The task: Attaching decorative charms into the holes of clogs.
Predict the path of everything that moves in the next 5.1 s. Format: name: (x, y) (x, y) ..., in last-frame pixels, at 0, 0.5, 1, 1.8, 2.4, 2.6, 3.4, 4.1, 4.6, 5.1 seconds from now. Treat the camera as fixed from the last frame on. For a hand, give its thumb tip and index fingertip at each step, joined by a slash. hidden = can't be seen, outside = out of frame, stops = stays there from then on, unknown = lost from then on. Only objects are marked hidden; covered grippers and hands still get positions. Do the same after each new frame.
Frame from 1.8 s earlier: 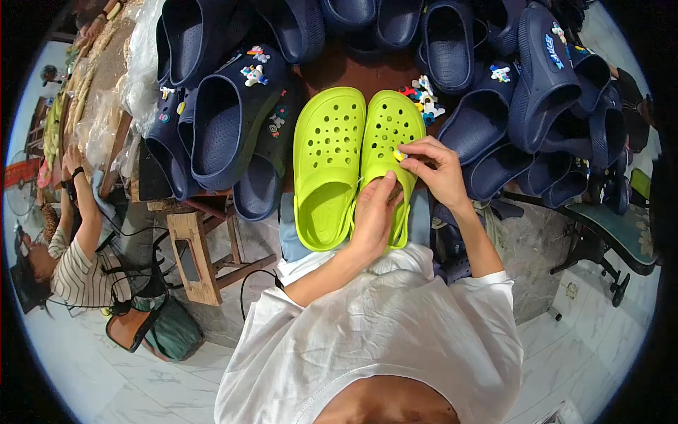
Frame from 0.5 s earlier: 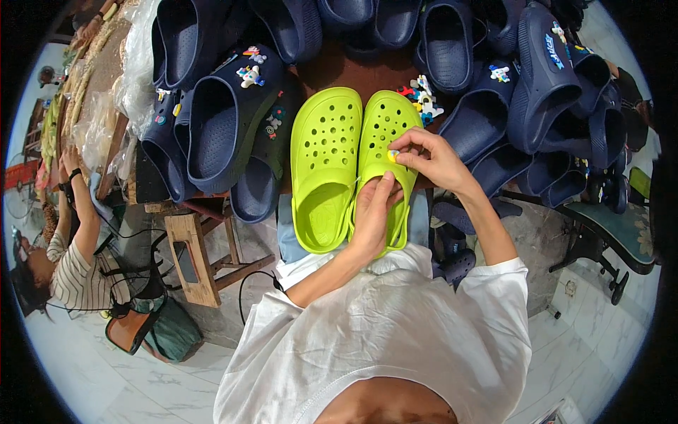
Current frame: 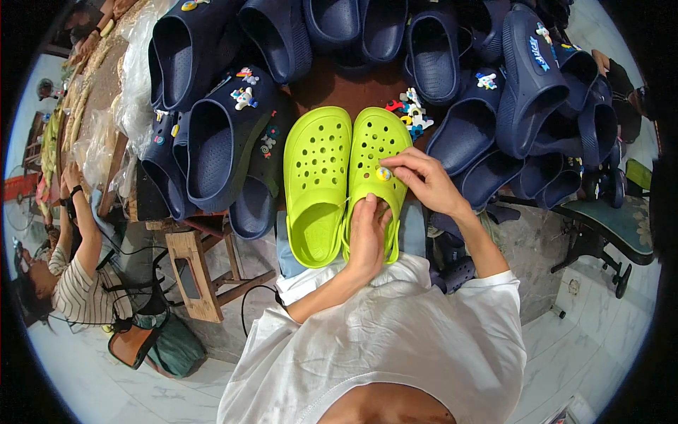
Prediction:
blue flower charm: (415, 132) (415, 132) (413, 136) (403, 166) stops
left hand: (367, 195)/(380, 187) (369, 194)/(380, 187) (380, 181)/(385, 169) (382, 183)/(388, 169) (383, 186)/(390, 167) (387, 192)/(391, 173) (381, 185)/(387, 169) (376, 189)/(382, 174) stops
right hand: (398, 171)/(387, 161) (422, 131)/(420, 125) (418, 144)/(422, 137) (413, 170)/(408, 160) (410, 170)/(406, 159) (409, 168)/(408, 159) (416, 171)/(412, 160) (416, 140)/(415, 129) (427, 120)/(424, 117) (423, 122)/(420, 116)

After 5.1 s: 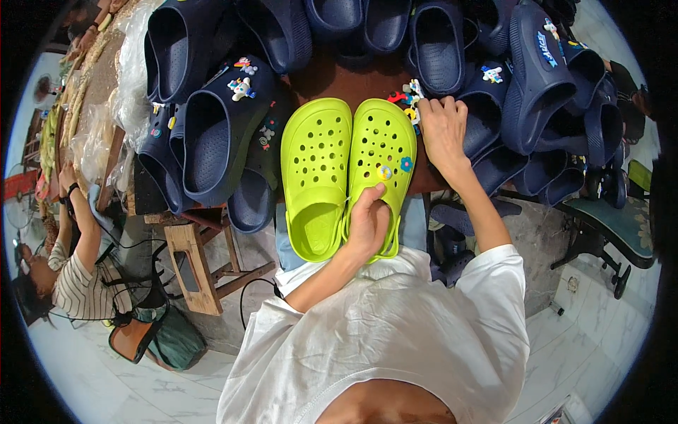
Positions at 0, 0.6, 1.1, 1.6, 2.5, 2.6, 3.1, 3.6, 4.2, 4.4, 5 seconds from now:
white long-eared character charm: (416, 113) (415, 119) (380, 145) stops
right hand: (426, 114)/(424, 108) (417, 129)/(422, 118) (393, 159)/(389, 144) (392, 146)/(387, 135) (389, 148)/(383, 135) (391, 147)/(383, 135) (442, 117)/(433, 107) (424, 114)/(424, 112) (421, 110)/(420, 109) (409, 107)/(407, 100) (398, 99)/(392, 92)

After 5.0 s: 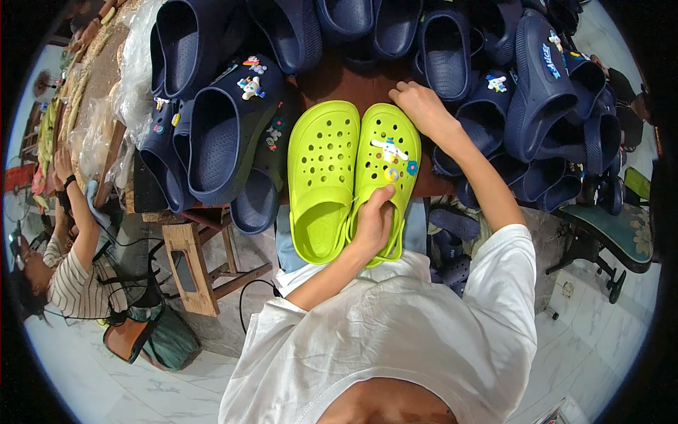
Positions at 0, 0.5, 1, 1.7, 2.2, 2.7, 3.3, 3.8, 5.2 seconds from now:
red and white sign charm: (407, 108) (412, 114) (407, 137) stops
right hand: (403, 103)/(397, 97) (414, 111)/(413, 105) (410, 136)/(407, 130) (402, 139)/(402, 133) (401, 138)/(405, 133) (400, 136)/(407, 130) (400, 136)/(408, 128) (401, 135)/(406, 128) (404, 107)/(412, 96)

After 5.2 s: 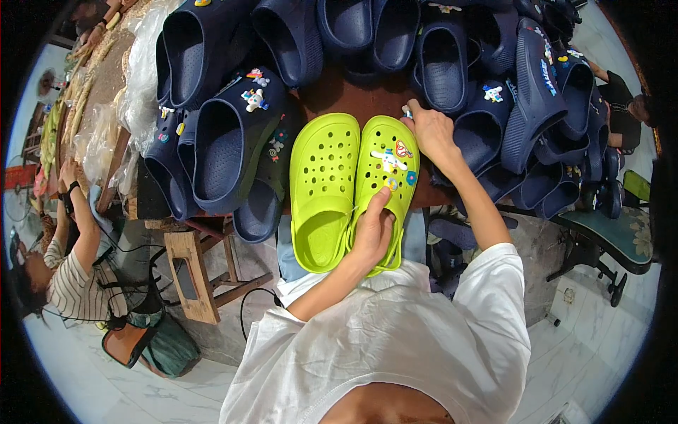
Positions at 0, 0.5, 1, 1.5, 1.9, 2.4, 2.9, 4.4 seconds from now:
small grey square charm: hidden (401, 113) (397, 108) (394, 105) (392, 102) (389, 98) (383, 132) (379, 138)
right hand: (405, 118)/(412, 108) (401, 114)/(404, 108) (404, 116)/(401, 104) (403, 99)/(400, 89) (395, 96)/(391, 89) (390, 104)/(387, 94) (392, 137)/(387, 127) (383, 133)/(379, 127)

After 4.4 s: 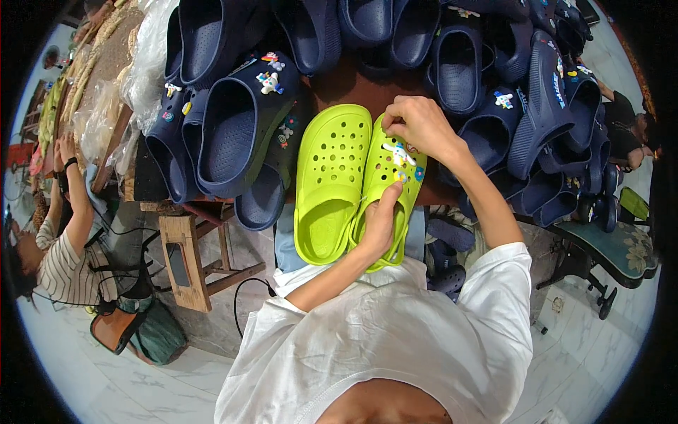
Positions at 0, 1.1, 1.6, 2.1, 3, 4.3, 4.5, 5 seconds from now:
pale yellow round charm: hidden hidden hidden hidden hidden (401, 156) (397, 159) (382, 176)
left hand: (397, 185)/(402, 177) (395, 189)/(399, 180) (388, 184)/(397, 176) (373, 186)/(388, 174) (370, 197)/(383, 181) (379, 196)/(390, 183) stops
right hand: (392, 128)/(389, 122) (388, 134)/(379, 116) (387, 132)/(376, 115) (439, 113)/(432, 104) (433, 130)/(433, 128) (407, 155)/(403, 147) (403, 159)/(399, 152) (386, 172)/(384, 167)

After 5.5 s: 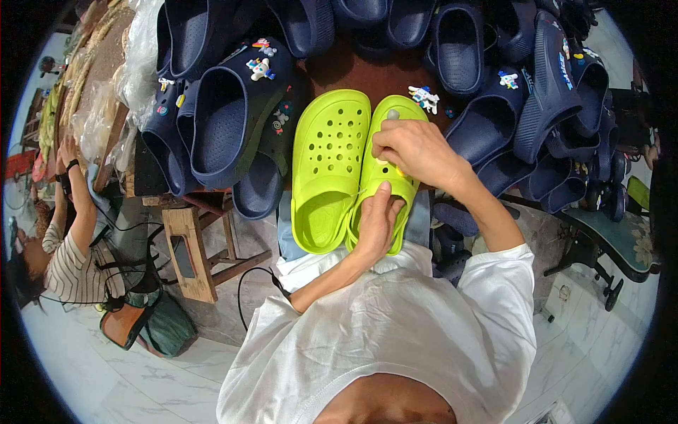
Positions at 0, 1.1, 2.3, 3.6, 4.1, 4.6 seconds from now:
lime green clog (right foot): (389, 170) (393, 169) (387, 196) (389, 191) (387, 191) (397, 186)
round yellow rainbow charm: hidden (400, 160) (385, 192) (391, 187) (389, 187) (404, 177)
blue flower charm: hidden (422, 160) (412, 185) (415, 180) (413, 179) (425, 171)
white long-eared character charm: hidden (400, 138) (386, 167) (390, 163) (388, 162) (400, 154)
red and white sign charm: hidden (414, 128) (401, 156) (405, 151) (403, 151) (415, 144)
small grey square charm: (393, 116) (390, 109) (372, 140) (377, 136) (374, 136) (389, 128)
pale yellow round charm: (380, 160) (378, 149) (362, 182) (367, 178) (365, 178) (379, 167)
blue flower charm: (449, 113) (449, 113) (430, 127) hidden (420, 111) (420, 111)
left hand: (383, 181)/(395, 168) (359, 221)/(363, 199) (356, 218)/(335, 201) (364, 215)/(344, 202) (362, 215)/(341, 201) (374, 208)/(351, 188)
right hand: (383, 154)/(383, 149) (395, 204)/(413, 176) (428, 117)/(442, 100) (410, 94)/(411, 88) (429, 110)/(428, 96) (423, 104)/(419, 93)

